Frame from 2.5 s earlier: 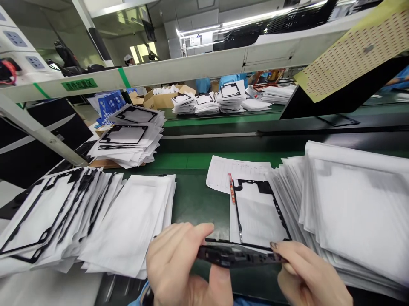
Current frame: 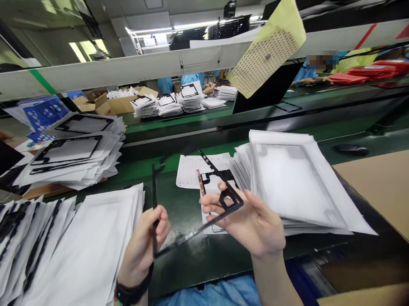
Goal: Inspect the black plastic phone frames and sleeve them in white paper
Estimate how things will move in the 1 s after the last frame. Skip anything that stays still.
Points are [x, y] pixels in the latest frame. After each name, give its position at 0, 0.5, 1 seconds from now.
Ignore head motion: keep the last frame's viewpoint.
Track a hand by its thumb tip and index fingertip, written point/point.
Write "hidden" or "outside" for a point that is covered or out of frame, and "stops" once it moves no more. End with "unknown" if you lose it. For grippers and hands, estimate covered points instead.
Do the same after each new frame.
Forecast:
black plastic frame: [190, 202] [208, 197] [198, 207]
left hand: [164, 203]/[161, 216] [147, 211]/[142, 213] [140, 227]/[143, 224]
right hand: [244, 191]/[224, 191] [295, 212]/[241, 187] unknown

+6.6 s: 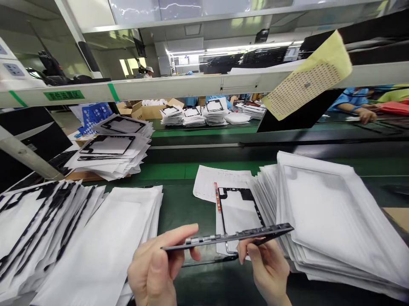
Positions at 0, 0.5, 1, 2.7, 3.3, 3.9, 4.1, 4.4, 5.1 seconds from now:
black plastic frame: [227, 241] [214, 252] [219, 273] [190, 237] [216, 214] [250, 224] [255, 224] [209, 230] [191, 232]
left hand: [160, 238]/[189, 228] [198, 243]/[213, 219] [219, 271]/[219, 244] [137, 201]/[144, 213] [176, 203]/[174, 212] [174, 217]/[176, 217] [177, 215]/[178, 220] [173, 243]/[183, 239] [175, 245]/[182, 242]
right hand: [252, 243]/[245, 244] [256, 257]/[238, 242] [257, 262]/[236, 252] [273, 261]/[238, 263] [299, 224]/[264, 210] outside/[289, 217] [374, 277]/[287, 214] [285, 213]/[245, 202] [241, 209]/[222, 216]

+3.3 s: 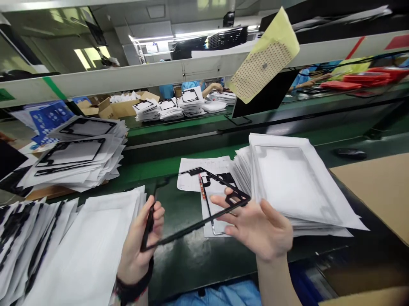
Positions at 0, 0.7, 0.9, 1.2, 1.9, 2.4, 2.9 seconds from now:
black plastic frame: [190, 204] [221, 206] [225, 205] [180, 222] [163, 227] [175, 215] [186, 206]
left hand: [155, 200]/[152, 210] [153, 215]/[152, 215] [155, 213]/[152, 218] [126, 248]/[144, 239] [125, 249]/[142, 242] [122, 209]/[121, 217] [151, 203]/[151, 217]
right hand: [259, 198]/[230, 191] [336, 259]/[253, 192] [315, 229]/[254, 190] [251, 190]/[218, 186] [215, 193]/[198, 204] [231, 204]/[213, 213] [231, 214]/[217, 217]

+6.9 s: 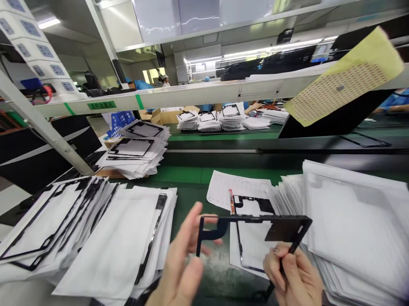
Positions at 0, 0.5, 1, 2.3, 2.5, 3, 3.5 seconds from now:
black plastic frame: [246, 253] [274, 267] [250, 249] [231, 254] [220, 260] [211, 265] [196, 262]
right hand: [285, 251]/[273, 256] [266, 251]/[260, 248] [275, 251]/[261, 248] [310, 290]/[307, 278] outside/[304, 300] outside unknown

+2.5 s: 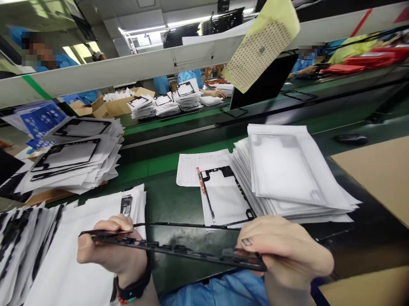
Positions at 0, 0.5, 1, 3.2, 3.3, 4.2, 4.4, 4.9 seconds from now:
black plastic frame: [176, 243] [169, 251] [165, 249] [211, 196] [210, 197] [182, 199] [160, 207] [150, 213]
left hand: [77, 238]/[118, 232] [91, 231]/[113, 234] [70, 257]/[113, 239] [154, 218]/[144, 207] [156, 220]/[145, 207] [149, 209]/[139, 208] [132, 227]/[139, 217] [140, 232]/[144, 220]
right hand: [253, 270]/[242, 247] [257, 283]/[235, 262] unknown

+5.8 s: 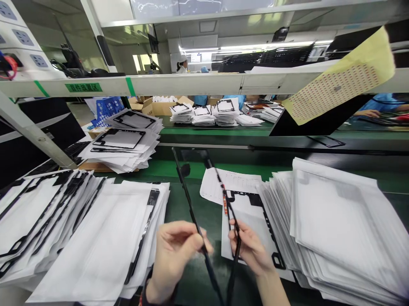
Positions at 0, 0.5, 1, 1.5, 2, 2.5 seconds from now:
black plastic frame: [210, 223] [224, 180] [225, 189] stops
left hand: [206, 229]/[207, 233] [200, 221]/[198, 215] [197, 223]/[194, 216] [199, 224]/[197, 216] [199, 227]/[196, 218] [198, 226]/[195, 222]
right hand: [237, 229]/[228, 222] [255, 224]/[250, 211] [254, 230]/[244, 217] [257, 232]/[247, 216] [256, 232]/[245, 217] [257, 234]/[245, 220]

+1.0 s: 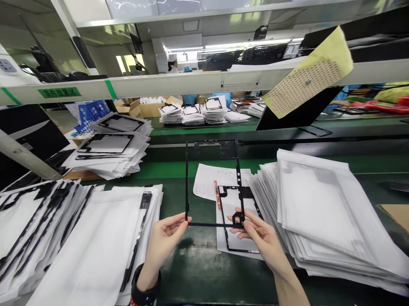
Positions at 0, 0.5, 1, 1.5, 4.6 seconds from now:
black plastic frame: [214, 184] [215, 188] [215, 184] [216, 187] [236, 250]
left hand: [189, 221]/[187, 214] [190, 221]/[189, 214] [190, 224]/[188, 217] [190, 224]/[188, 220] [197, 221]/[209, 210]
right hand: [243, 220]/[234, 209] [246, 222]/[237, 208] [244, 223]/[235, 209] [245, 224]/[235, 213] [266, 229]/[258, 219]

